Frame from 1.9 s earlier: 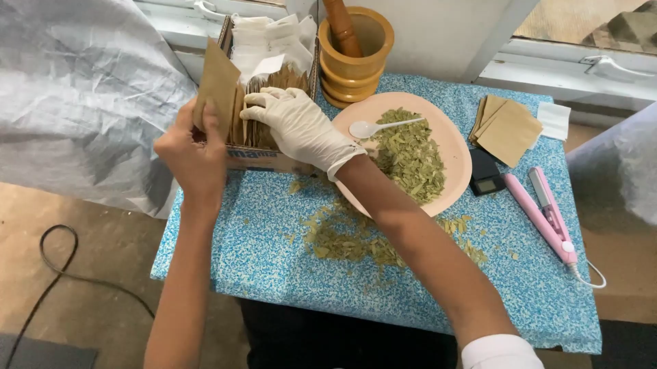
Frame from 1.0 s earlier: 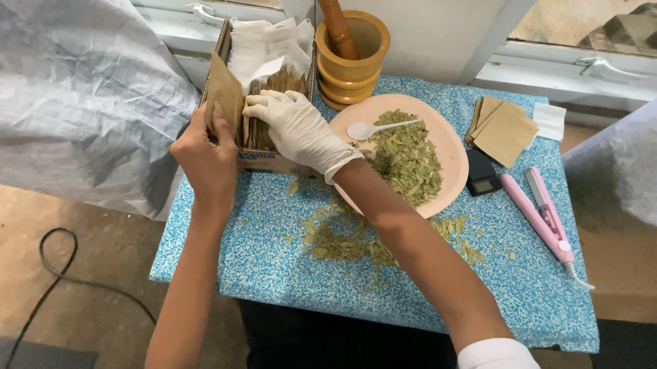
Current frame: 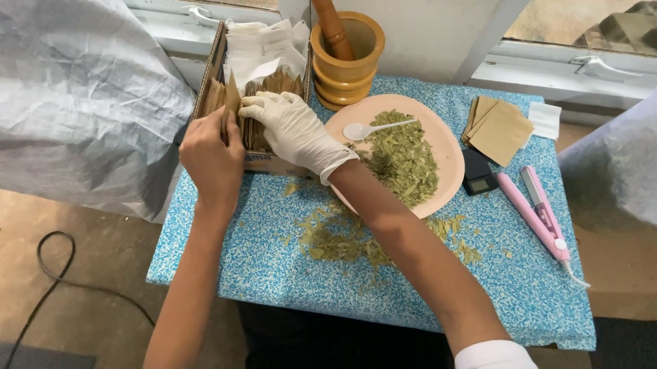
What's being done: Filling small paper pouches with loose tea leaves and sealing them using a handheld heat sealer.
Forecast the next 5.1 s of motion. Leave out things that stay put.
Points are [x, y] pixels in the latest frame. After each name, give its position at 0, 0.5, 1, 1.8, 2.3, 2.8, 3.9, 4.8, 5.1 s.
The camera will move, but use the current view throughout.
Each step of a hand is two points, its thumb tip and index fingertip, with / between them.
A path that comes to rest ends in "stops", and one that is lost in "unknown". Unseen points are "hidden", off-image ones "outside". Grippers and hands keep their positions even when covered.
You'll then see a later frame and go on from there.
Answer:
brown paper pouch: [502, 134] [502, 134] [502, 134] [502, 134] [502, 134] [502, 134] [519, 137] [423, 155] [416, 153]
left hand: [229, 114]/[228, 109] [241, 122]/[238, 103] [250, 128]/[237, 107] [256, 129]/[229, 101] [259, 130]/[235, 103] [256, 133]/[235, 101] [490, 159]/[503, 130] [416, 180]/[418, 120] [389, 164]/[411, 120]
right hand: [266, 127]/[242, 113] [267, 127]/[241, 114] [266, 126]/[238, 113] [264, 125]/[236, 101] [246, 127]/[236, 102] [244, 126]/[240, 91] [487, 159]/[503, 135] [438, 149]/[436, 132] [425, 154]/[426, 139]

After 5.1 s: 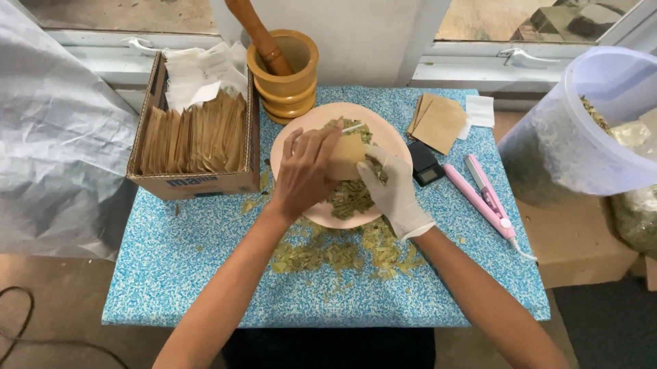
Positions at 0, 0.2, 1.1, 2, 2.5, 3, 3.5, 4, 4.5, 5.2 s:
brown paper pouch: [345, 157] [345, 159] [354, 148] [349, 156] [346, 176] [342, 174] [342, 186] [337, 176] [342, 178] [351, 180]
left hand: [333, 170]/[342, 126] [336, 168]/[346, 128] [345, 164]/[321, 120] [328, 145]/[331, 152] [347, 161]/[338, 167] [346, 174]/[345, 172] [354, 217]/[361, 146] [335, 179]/[345, 143] [344, 181]/[366, 164] [357, 187]/[371, 177]
right hand: [362, 157]/[362, 142] [365, 157]/[374, 135] [388, 144]/[381, 141] [359, 163]/[348, 154] [362, 168]/[362, 161] [354, 164]/[355, 148] [362, 174]/[352, 163] [347, 176]/[352, 182] [351, 176]/[349, 186] [359, 171]/[373, 193]

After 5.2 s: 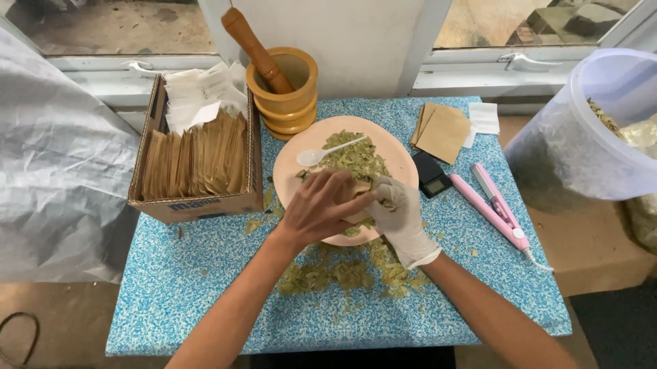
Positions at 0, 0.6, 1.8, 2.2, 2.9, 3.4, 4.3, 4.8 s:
brown paper pouch: [356, 200] [355, 211] [351, 218] [346, 211] [340, 211] [343, 214] [345, 195] [354, 207]
left hand: [362, 204]/[377, 194] [365, 223]/[373, 198] [371, 242]/[365, 209] [351, 224]/[361, 200] [353, 229]/[349, 193] [355, 227]/[361, 197] [349, 214]/[345, 162] [347, 230]/[355, 180]
right hand: [363, 187]/[378, 210] [356, 192]/[365, 216] [354, 200]/[367, 219] [362, 192]/[358, 189] [359, 238]/[338, 217] [339, 266]/[344, 172] [373, 194]/[363, 146] [354, 218]/[372, 168]

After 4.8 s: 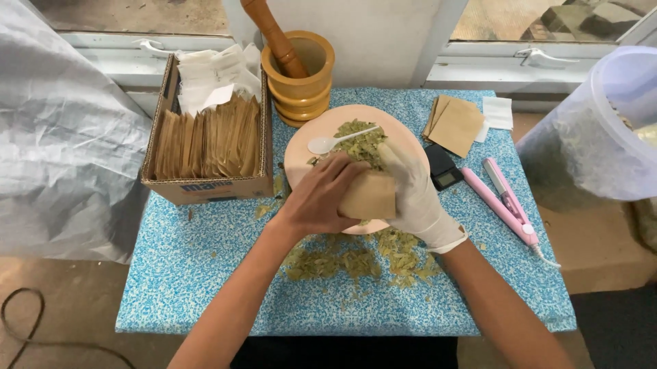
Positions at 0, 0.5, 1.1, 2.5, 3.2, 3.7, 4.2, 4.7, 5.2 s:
brown paper pouch: [366, 195] [363, 191] [360, 197] [363, 200] [378, 182] [370, 182] [362, 181] [359, 176] [352, 167]
white tea bag: [218, 96] [218, 96] [218, 96] [218, 96] [209, 96] [283, 128] [404, 158] [399, 167] [394, 170]
left hand: [359, 218]/[369, 167] [359, 214]/[359, 170] [378, 223]/[365, 177] [370, 208]/[374, 184] [377, 213]/[382, 171] [366, 203]/[360, 182] [373, 202]/[369, 160] [370, 195]/[364, 152] [363, 186]/[354, 142]
right hand: [366, 206]/[388, 155] [379, 188]/[389, 192] [376, 183]/[382, 192] [302, 142]/[297, 139] [216, 73]/[216, 83] [289, 118]/[275, 104] [419, 148]/[415, 149] [420, 158]/[421, 147] [414, 161]/[402, 148]

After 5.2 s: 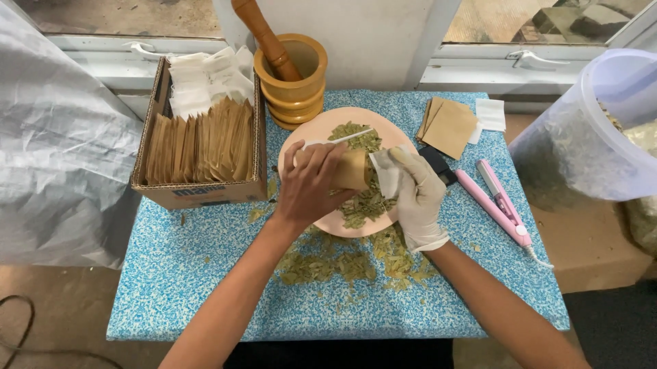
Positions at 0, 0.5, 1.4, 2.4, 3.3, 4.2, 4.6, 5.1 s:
brown paper pouch: [345, 169] [345, 170] [347, 170] [344, 168] [346, 171] [359, 186] stops
white tea bag: [387, 172] [377, 177] [376, 178] [392, 168] [377, 186] [385, 195] stops
left hand: [356, 188]/[347, 144] [353, 189]/[349, 145] [347, 180]/[353, 144] [349, 185]/[350, 142] [346, 184]/[355, 150] [362, 199]/[366, 170] stops
right hand: [407, 163]/[395, 150] [384, 171]/[379, 153] [382, 171]/[390, 150] [399, 157]/[411, 144] [378, 168]/[373, 150] [386, 183]/[369, 184] [381, 181]/[377, 201] [378, 183]/[384, 202]

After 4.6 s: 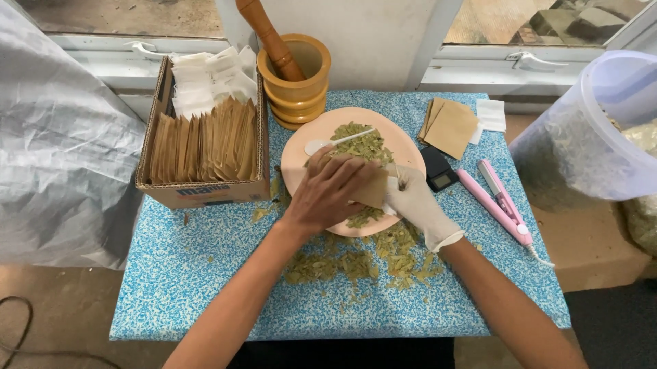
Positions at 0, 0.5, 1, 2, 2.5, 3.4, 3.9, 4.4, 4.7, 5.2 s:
right hand: [384, 181]/[381, 201] [382, 182]/[387, 202] [380, 191]/[387, 201] [380, 194]/[385, 201] [372, 190]/[376, 203] [373, 182]/[372, 198] [382, 187]/[381, 199] [380, 174]/[371, 190] [377, 174]/[365, 176] [379, 179]/[365, 178]

